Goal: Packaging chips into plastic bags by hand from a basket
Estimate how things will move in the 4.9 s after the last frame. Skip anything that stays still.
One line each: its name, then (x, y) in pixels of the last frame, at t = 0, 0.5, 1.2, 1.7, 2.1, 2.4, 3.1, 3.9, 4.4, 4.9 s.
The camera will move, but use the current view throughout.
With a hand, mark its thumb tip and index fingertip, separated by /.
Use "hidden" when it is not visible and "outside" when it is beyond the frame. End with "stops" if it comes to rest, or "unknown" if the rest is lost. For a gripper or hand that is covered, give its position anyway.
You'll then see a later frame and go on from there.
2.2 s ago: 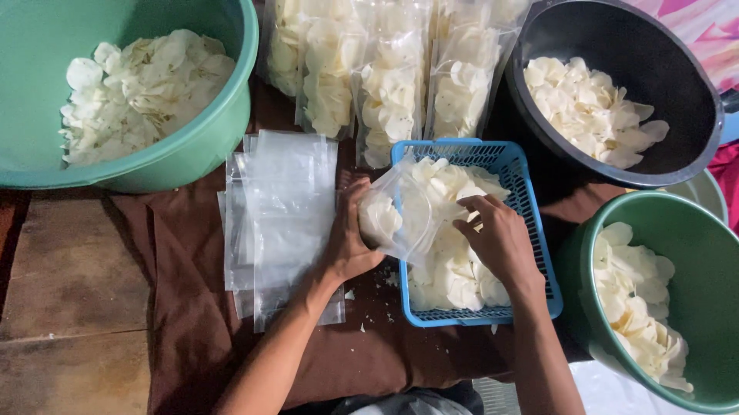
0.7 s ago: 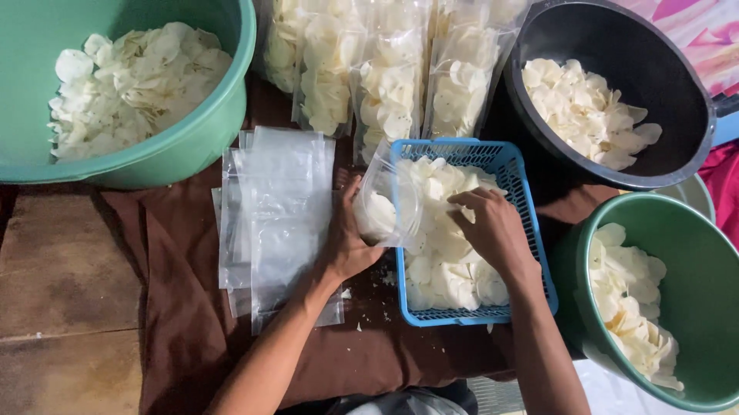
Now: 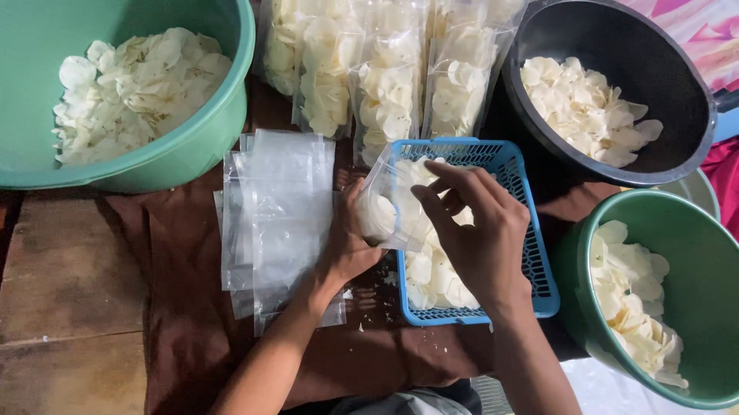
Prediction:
white chip: hidden hidden hidden hidden (430, 217) (472, 180) hidden hidden hidden hidden
left hand: (387, 239)/(366, 181) (392, 231)/(349, 169) (393, 234)/(361, 177) stops
right hand: (419, 186)/(424, 165) (447, 233)/(444, 207) (429, 238)/(422, 218) (426, 233)/(421, 217) (432, 224)/(424, 217) (461, 192)/(464, 173) (418, 182)/(425, 149) (443, 216)/(435, 211) (473, 176)/(478, 170) (475, 208)/(471, 190)

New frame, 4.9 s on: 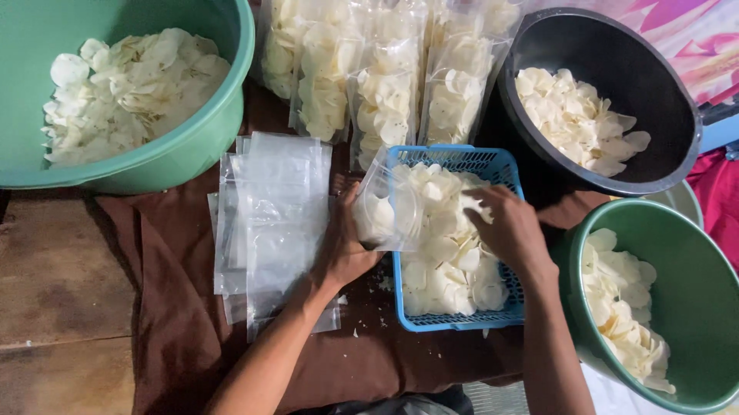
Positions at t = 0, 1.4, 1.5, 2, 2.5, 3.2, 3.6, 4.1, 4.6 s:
white chip: hidden hidden hidden hidden hidden hidden hidden (448, 192) (486, 216)
left hand: (393, 239)/(362, 185) (391, 244)/(364, 187) (390, 245)/(360, 185) (387, 237)/(348, 179) (392, 239)/(361, 187) stops
right hand: (471, 214)/(467, 196) (453, 171)/(449, 172) (467, 169)/(462, 168) (444, 215)/(442, 202) (457, 202)/(459, 192) (452, 205)/(450, 188) (446, 204)/(443, 200) (449, 201)/(448, 195) (497, 225)/(506, 218)

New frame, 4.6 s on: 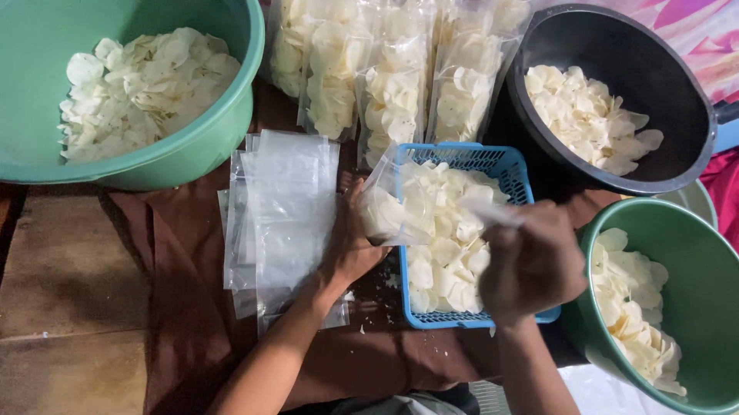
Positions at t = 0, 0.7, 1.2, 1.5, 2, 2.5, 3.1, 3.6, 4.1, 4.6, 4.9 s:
clear plastic bag of chips: (393, 207) (393, 207) (393, 207) (391, 208) (378, 228) (390, 208) (390, 208) (391, 208) (388, 205) (389, 208) (393, 211)
white chip: hidden hidden hidden hidden hidden (436, 193) (419, 189) hidden hidden hidden hidden
white chip: hidden hidden hidden hidden hidden hidden hidden hidden hidden (451, 181) (416, 180)
left hand: (397, 236)/(366, 182) (398, 233)/(364, 182) (394, 238)/(363, 179) (398, 233)/(365, 182) (396, 238)/(353, 191) (392, 232)/(358, 179) (395, 236)/(361, 183) (399, 236)/(362, 182) (397, 237)/(358, 182) (401, 239)/(363, 184) (404, 235)/(367, 186)
right hand: (502, 222)/(511, 215) (437, 211)/(443, 211) (450, 196)/(449, 189) (453, 179)/(453, 174) (451, 197)/(445, 185) (440, 215)/(441, 210) (417, 208)/(418, 199) (455, 167)/(444, 163) (435, 214)/(431, 194) (450, 196)/(472, 162) (425, 187)/(421, 172)

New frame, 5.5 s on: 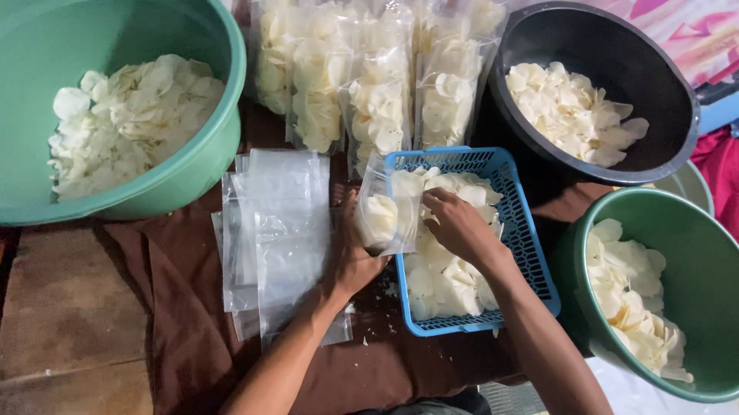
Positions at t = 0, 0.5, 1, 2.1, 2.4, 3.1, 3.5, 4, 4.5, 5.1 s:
right hand: (430, 221)/(419, 203) (425, 199)/(429, 170) (467, 184)/(463, 141) (440, 211)/(437, 206) (462, 182)/(463, 173) (450, 179)/(444, 173) (431, 226)/(432, 225) (441, 187)/(452, 180) (451, 189)/(450, 178) (443, 208)/(435, 204)

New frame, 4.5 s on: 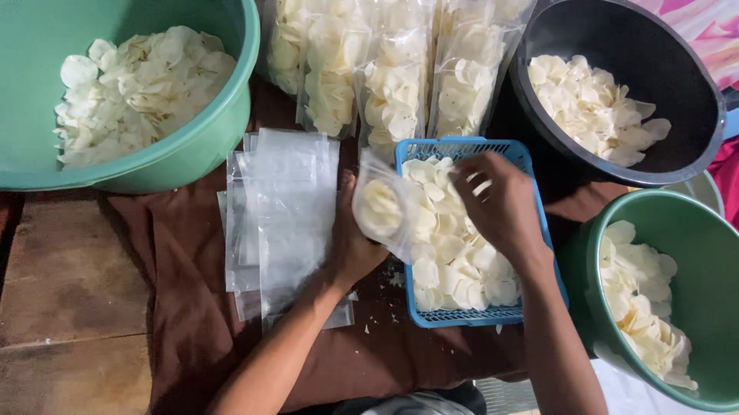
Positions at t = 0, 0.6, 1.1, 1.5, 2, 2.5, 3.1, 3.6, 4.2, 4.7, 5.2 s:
clear plastic bag of chips: (385, 207) (392, 197) (394, 199) (415, 191) (400, 195) (398, 196) (387, 196) (394, 199) (393, 203) (382, 206) (393, 200)
right hand: (461, 180)/(462, 169) (451, 200)/(444, 195) (420, 171)/(417, 164) (486, 160)/(486, 152) (452, 218)/(452, 210) (502, 148)/(522, 131) (476, 190)/(475, 179) (466, 206)/(458, 182) (437, 177)/(446, 169) (461, 184)/(457, 168) (450, 200)/(452, 188)

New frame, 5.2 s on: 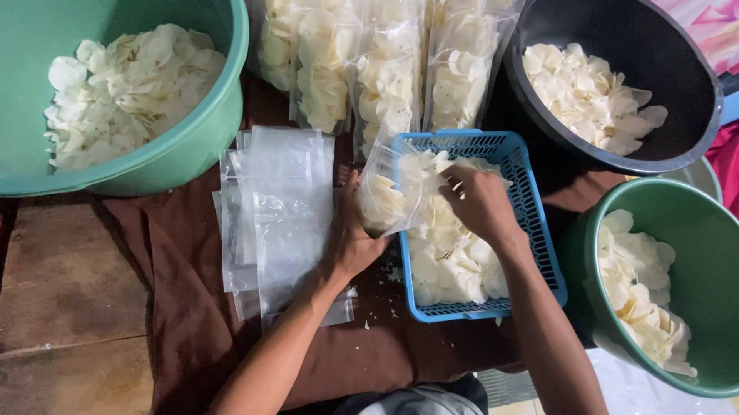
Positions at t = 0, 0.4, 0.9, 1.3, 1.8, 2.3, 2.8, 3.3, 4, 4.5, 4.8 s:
white chip: hidden hidden (476, 151) (418, 157) (412, 170) hidden hidden hidden hidden hidden hidden
right hand: (446, 192)/(448, 180) (461, 184)/(449, 189) (469, 162)/(477, 168) (416, 175)/(419, 172) (430, 166)/(432, 154) (475, 162)/(473, 160) (441, 201)/(438, 194) (469, 165)/(463, 170) (447, 239)/(443, 222) (456, 210)/(455, 200) (466, 199)/(459, 188)

